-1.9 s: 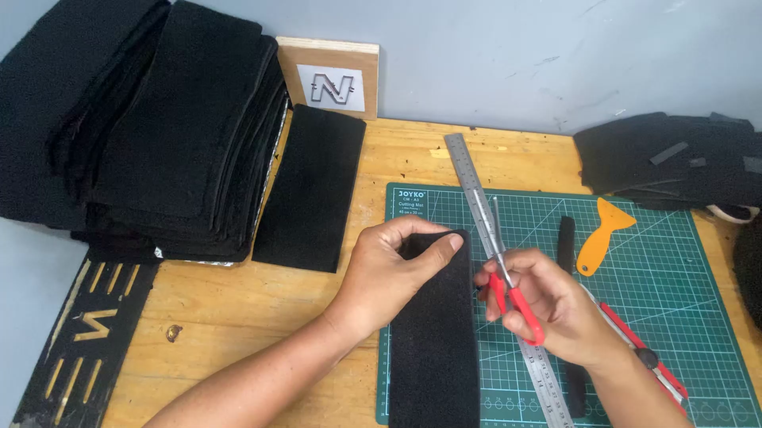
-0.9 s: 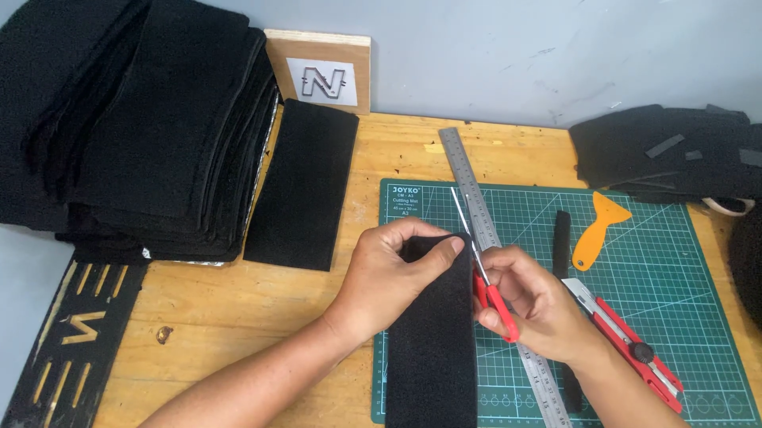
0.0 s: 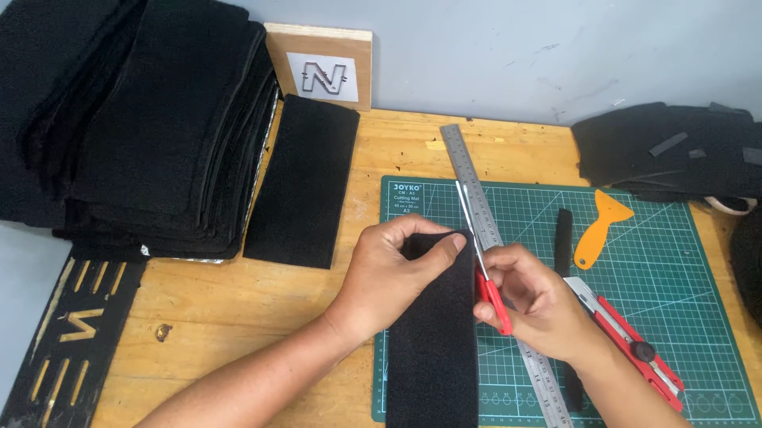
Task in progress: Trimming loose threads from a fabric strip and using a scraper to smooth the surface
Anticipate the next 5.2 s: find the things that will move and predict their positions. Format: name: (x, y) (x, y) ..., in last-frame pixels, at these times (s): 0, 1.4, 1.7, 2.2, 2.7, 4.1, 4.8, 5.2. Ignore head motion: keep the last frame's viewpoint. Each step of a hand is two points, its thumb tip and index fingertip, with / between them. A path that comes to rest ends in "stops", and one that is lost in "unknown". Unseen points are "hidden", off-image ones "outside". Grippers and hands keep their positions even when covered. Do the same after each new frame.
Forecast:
red-handled scissors: (483, 266) (492, 264) (507, 261) (512, 249) (521, 247) (476, 288) (486, 282) (483, 283)
black fabric strip: (432, 333) (432, 332) (433, 330) (440, 321) (434, 316) (381, 321) (392, 332) (396, 334)
left hand: (459, 239)/(456, 242) (459, 239)/(457, 240) (454, 239)/(456, 230) (443, 228)/(439, 206) (437, 222)/(453, 205) (442, 226)/(443, 231) (461, 256)/(462, 265) (462, 258)/(458, 270)
right hand: (478, 313)/(482, 273) (489, 311)/(484, 267) (505, 316)/(498, 265) (496, 294)/(492, 237) (505, 291)/(500, 240) (482, 342)/(463, 289) (490, 329)/(480, 288) (491, 332)/(479, 291)

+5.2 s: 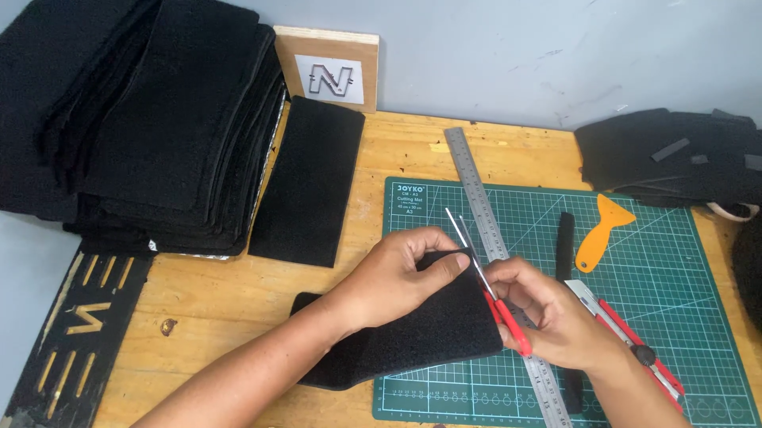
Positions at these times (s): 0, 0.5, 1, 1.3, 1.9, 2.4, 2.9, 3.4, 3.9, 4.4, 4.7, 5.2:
black fabric strip: (399, 332) (399, 332) (398, 332) (398, 331) (389, 332) (388, 333) stops
left hand: (465, 258)/(461, 270) (465, 259)/(462, 271) (464, 260)/(462, 270) (464, 260)/(462, 270) (467, 269)/(472, 272) (467, 272)/(473, 275) (464, 271)/(464, 277) (463, 265)/(461, 274) (463, 265)/(458, 276) (463, 269)/(461, 280) (464, 272)/(462, 280) (465, 280)/(465, 289)
right hand: (493, 332)/(481, 291) (494, 334)/(481, 290) (494, 332)/(483, 295) (491, 331)/(483, 297) (484, 336)/(484, 287) (485, 338)/(486, 287) (484, 341)/(483, 287) (478, 337)/(478, 298) (479, 332)/(482, 304) (481, 334)/(479, 303) (481, 338)/(480, 307) (487, 348)/(484, 309)

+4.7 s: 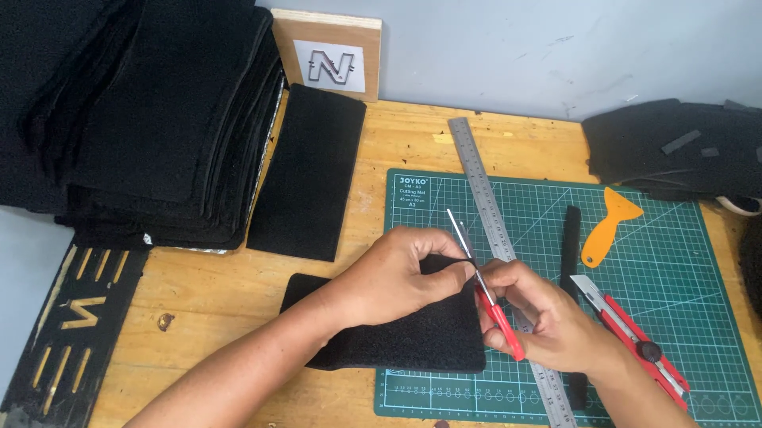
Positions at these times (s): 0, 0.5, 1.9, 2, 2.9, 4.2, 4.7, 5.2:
red-handled scissors: (483, 285) (485, 290) (493, 289) (493, 289) (493, 294) (502, 285) (503, 283) (498, 275)
black fabric strip: (387, 331) (385, 331) (387, 328) (387, 328) (382, 328) (384, 325) (402, 311) (402, 306)
left hand: (470, 269)/(467, 277) (471, 277)/(470, 286) (471, 271)/(470, 278) (471, 271)/(470, 278) (467, 274)/(470, 283) (469, 273)/(466, 279) (471, 253)/(474, 249) (463, 250)/(453, 246)
right hand: (487, 336)/(486, 304) (492, 346)/(489, 306) (508, 344)/(494, 302) (507, 347)/(495, 305) (506, 351)/(496, 308) (508, 344)/(497, 296) (502, 337)/(488, 287) (494, 325)/(499, 295)

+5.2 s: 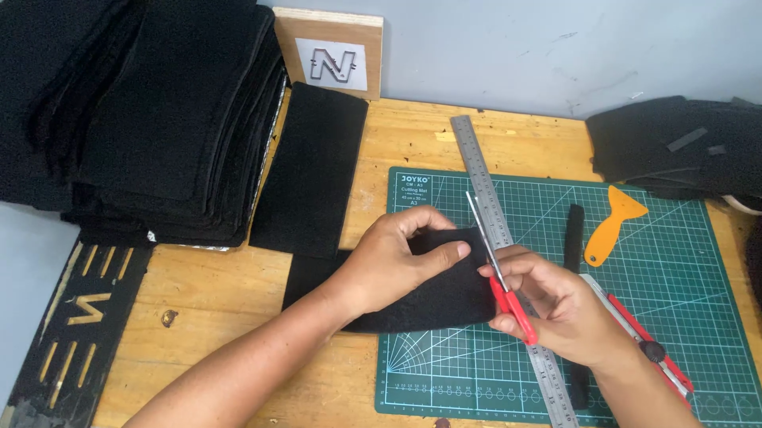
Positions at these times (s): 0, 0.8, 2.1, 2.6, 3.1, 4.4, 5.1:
black fabric strip: (402, 303) (401, 312) (394, 317) stops
left hand: (463, 248)/(453, 244) (452, 233)/(437, 240) (467, 242)/(470, 247) (469, 247)/(469, 254) (467, 250)/(464, 259) stops
right hand: (494, 323)/(500, 292) (492, 323)/(490, 283) (499, 320)/(487, 275) (499, 323)/(492, 277) (497, 324)/(492, 281) (507, 324)/(492, 285) (496, 325)/(484, 285)

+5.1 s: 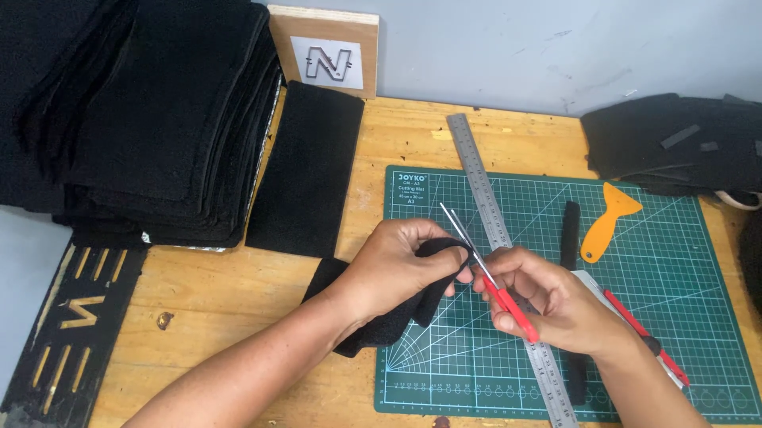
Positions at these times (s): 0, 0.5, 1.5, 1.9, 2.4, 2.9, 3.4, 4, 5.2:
red-handled scissors: (488, 273) (492, 273) (489, 273) (491, 270) (509, 272) (506, 267) (511, 261) (537, 250) (541, 240)
black fabric strip: (388, 320) (389, 319) (389, 318) (388, 319) (392, 317) (400, 310) (408, 300) (417, 295) (443, 295)
left hand: (467, 250)/(463, 260) (467, 249)/(461, 261) (468, 250)/(465, 260) (466, 251)/(464, 260) (468, 245)/(467, 250) (465, 235)/(460, 237) (463, 230)/(461, 223) (435, 203)/(422, 199) (429, 198)/(435, 190)
right hand: (495, 323)/(483, 283) (504, 320)/(488, 285) (498, 323)/(484, 283) (496, 324)/(491, 284) (522, 320)/(500, 273) (517, 316)/(500, 271) (515, 311)/(504, 264) (544, 303)/(527, 249) (542, 286)/(515, 231)

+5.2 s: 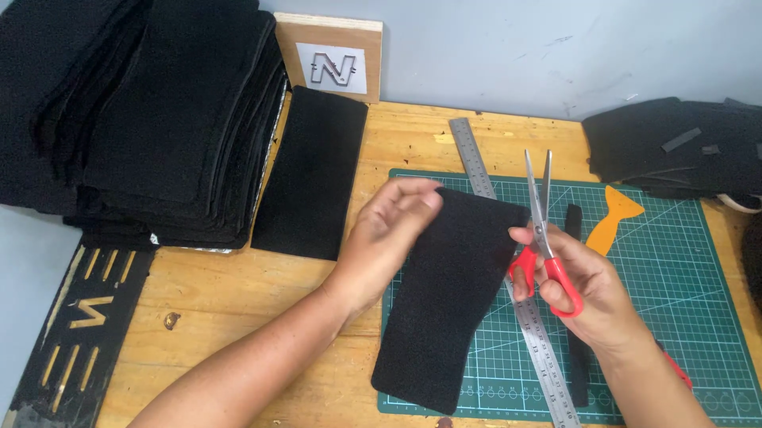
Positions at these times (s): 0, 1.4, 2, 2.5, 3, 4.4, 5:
red-handled scissors: (542, 240) (552, 238) (534, 248) (498, 276) (512, 275) (501, 265) (491, 269)
black fabric strip: (445, 295) (453, 293) (421, 292) (400, 304) (410, 303) (404, 316) (407, 321)
left hand: (431, 200)/(437, 192) (441, 207)/(443, 212) (428, 198)/(437, 201) (431, 200)/(433, 205) (458, 225)/(462, 216) (458, 227)/(454, 231) (471, 237)/(465, 245)
right hand: (543, 285)/(516, 232) (555, 281)/(525, 221) (532, 290)/(509, 236) (501, 324)/(473, 269) (515, 324)/(484, 263) (498, 315)/(495, 268) (497, 318)/(483, 271)

